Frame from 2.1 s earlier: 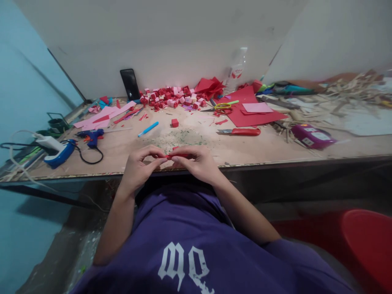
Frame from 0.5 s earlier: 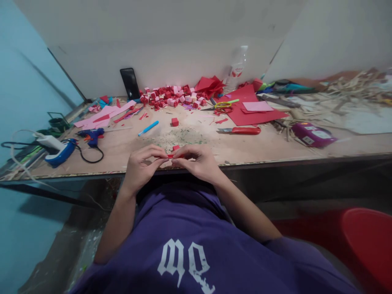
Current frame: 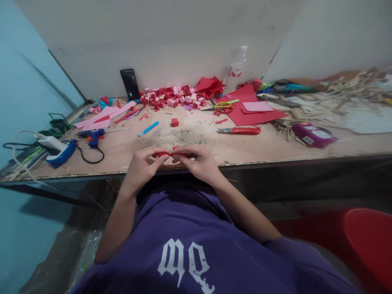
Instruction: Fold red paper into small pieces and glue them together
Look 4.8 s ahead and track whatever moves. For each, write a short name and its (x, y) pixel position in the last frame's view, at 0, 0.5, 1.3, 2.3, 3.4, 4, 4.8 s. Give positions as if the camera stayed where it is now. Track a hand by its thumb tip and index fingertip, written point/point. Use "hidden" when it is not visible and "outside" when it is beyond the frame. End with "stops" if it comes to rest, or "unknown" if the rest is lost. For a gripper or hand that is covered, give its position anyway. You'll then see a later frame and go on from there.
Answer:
folded red paper strip: (167, 154) (168, 155) (168, 156) (171, 158) (169, 160) (169, 160) (170, 163)
left hand: (167, 156)/(169, 153) (166, 157)/(168, 155) (167, 156)/(167, 157) (171, 159)/(170, 160) (169, 162)/(170, 161) (168, 160)/(167, 162) (169, 161)/(167, 163)
right hand: (173, 157)/(170, 156) (172, 156)/(169, 160) (172, 158)/(169, 163) (173, 159)/(172, 164) (171, 160)/(170, 164) (172, 161)/(169, 163) (173, 165)/(170, 168)

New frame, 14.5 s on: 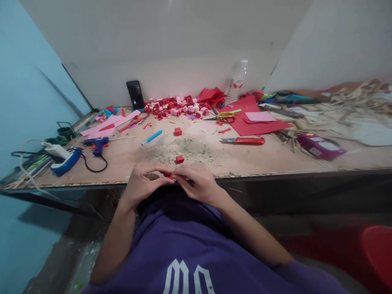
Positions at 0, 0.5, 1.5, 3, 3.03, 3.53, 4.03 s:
right hand: (176, 175)/(172, 176) (175, 176)/(174, 179) (176, 181)/(173, 184) (177, 172)/(175, 176) (177, 171)/(175, 175) (178, 175)/(175, 179) (176, 182)/(175, 190)

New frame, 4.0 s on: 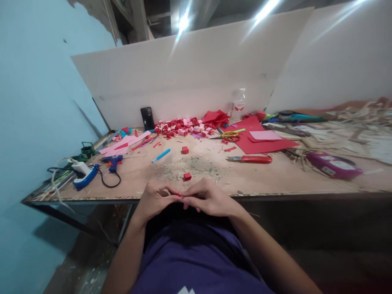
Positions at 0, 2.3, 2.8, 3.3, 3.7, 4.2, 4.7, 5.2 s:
folded red paper strip: (182, 198) (180, 199) (182, 199) (178, 192) (178, 190) (180, 181) (188, 167) (188, 166)
blue hot glue gun: (113, 161) (113, 161) (113, 161) (113, 161) (113, 158) (110, 146) (159, 165) (154, 169)
right hand: (182, 199)/(182, 207) (180, 194)/(182, 196) (180, 198)/(179, 195) (180, 186)/(181, 190) (179, 185)/(181, 189) (181, 182)/(183, 180) (191, 168)/(191, 169) (190, 167)/(190, 168)

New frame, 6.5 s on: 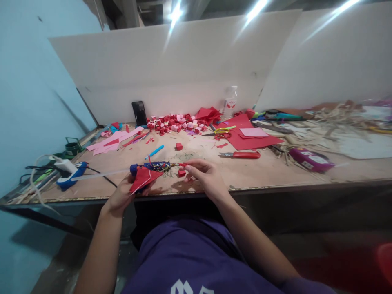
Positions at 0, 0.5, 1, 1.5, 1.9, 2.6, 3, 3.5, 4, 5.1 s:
folded red paper strip: (183, 165) (182, 164) (209, 150) (212, 150) (209, 155) (205, 159) (195, 166) (179, 181) (177, 181) (175, 181)
small red paper box: (181, 172) (181, 172) (181, 172) (181, 172) (181, 172) (180, 178) (175, 178) (176, 183) (175, 184) (172, 183)
blue hot glue gun: (151, 167) (151, 167) (133, 152) (127, 157) (123, 162) stops
left hand: (148, 180)/(151, 181) (147, 181)/(150, 181) (135, 165)/(135, 166) (124, 161)/(124, 155) (173, 165)/(181, 158) (179, 180)/(182, 180) (176, 183)/(176, 182) (175, 186)/(177, 180) (173, 185)/(177, 181) (169, 185)/(174, 181)
right hand: (184, 165)/(184, 166) (185, 165)/(184, 165) (211, 154)/(209, 152) (215, 155)/(214, 152) (212, 157)/(213, 154) (208, 160)/(209, 158) (199, 166)/(198, 165) (189, 184)/(180, 184) (186, 187)/(177, 185) (178, 188)/(173, 187)

